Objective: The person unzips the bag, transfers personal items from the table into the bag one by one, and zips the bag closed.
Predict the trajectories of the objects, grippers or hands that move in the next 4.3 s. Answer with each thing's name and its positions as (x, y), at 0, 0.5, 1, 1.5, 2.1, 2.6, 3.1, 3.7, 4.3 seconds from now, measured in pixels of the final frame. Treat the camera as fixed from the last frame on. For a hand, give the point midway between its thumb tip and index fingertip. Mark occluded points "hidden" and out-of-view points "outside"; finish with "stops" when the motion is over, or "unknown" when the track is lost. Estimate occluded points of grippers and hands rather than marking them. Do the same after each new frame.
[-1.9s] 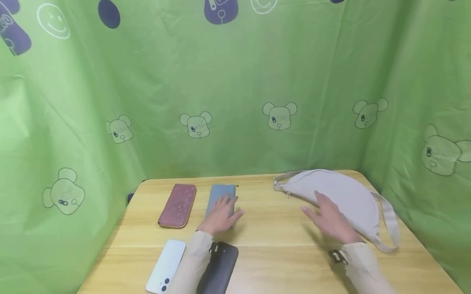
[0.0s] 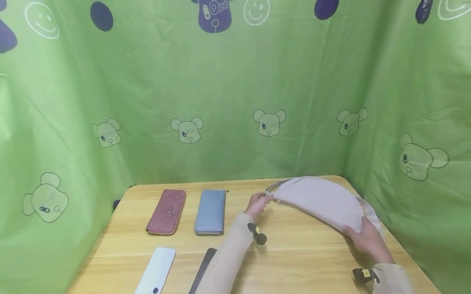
light gray crescent-shaped bag: (323, 203) (319, 205) (312, 205) (299, 205) (281, 203) (280, 202) stops
left hand: (281, 194) (279, 200) (272, 204) (267, 213) (254, 223) (253, 225) (253, 224) (252, 222) (250, 221)
right hand: (365, 218) (366, 218) (360, 215) (347, 206) (324, 198) (321, 185) (299, 181) (270, 209) (262, 223)

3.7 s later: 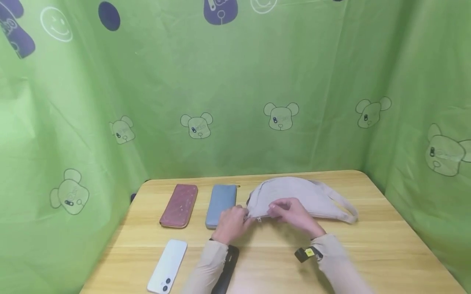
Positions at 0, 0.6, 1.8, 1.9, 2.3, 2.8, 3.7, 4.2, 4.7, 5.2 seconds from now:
left hand: (262, 218) (260, 218) (261, 214) (261, 214) (260, 215) (260, 215) (258, 215) (257, 215) (255, 214) (252, 212)
right hand: (281, 206) (273, 220) (270, 219) (270, 219) (271, 219) (271, 219) (271, 218) (270, 218) (272, 217) (275, 215)

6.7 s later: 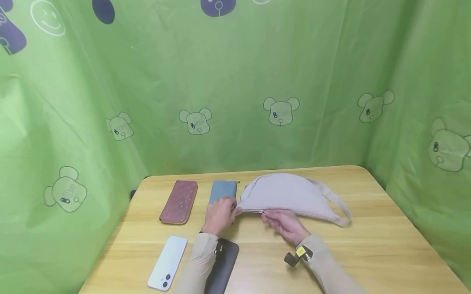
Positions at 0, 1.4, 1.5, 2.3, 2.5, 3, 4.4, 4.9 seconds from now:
right hand: (275, 212) (281, 210) (281, 210) (283, 209) (284, 208) (286, 208) (290, 207) (293, 206)

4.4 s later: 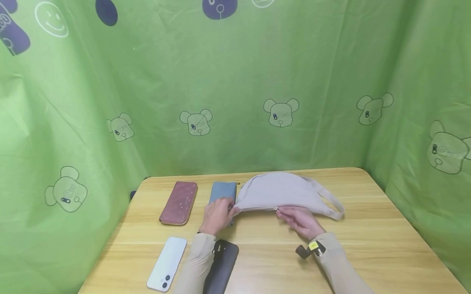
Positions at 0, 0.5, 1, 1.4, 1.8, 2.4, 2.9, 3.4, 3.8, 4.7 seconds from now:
right hand: (290, 208) (292, 207) (293, 208) (295, 208) (298, 206) (298, 206) (301, 206) stops

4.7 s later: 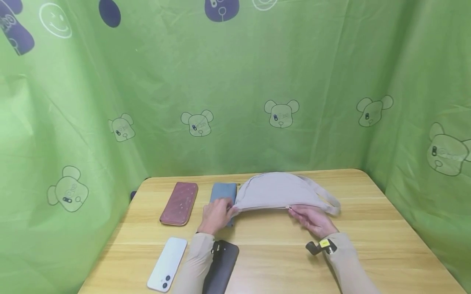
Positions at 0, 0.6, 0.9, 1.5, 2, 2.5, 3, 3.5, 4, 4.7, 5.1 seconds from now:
right hand: (303, 207) (307, 206) (309, 205) (310, 205) (311, 205) (313, 204) (315, 204) (317, 203) (318, 203) (322, 203) (324, 203)

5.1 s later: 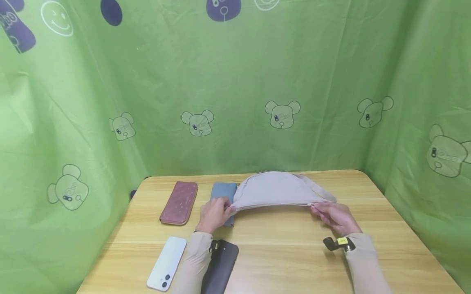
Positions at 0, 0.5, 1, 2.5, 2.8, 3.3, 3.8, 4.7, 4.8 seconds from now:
light gray crescent-shaped bag: (276, 189) (275, 190) (277, 190) (298, 211) (299, 211) (297, 213) (295, 209) stops
left hand: (243, 208) (242, 208) (242, 207) (254, 188) (255, 189) (259, 188) (273, 209) (197, 189) (188, 192)
right hand: (324, 203) (329, 204) (333, 205) (321, 247) (318, 251) (318, 202) (302, 200) (303, 227) (303, 227)

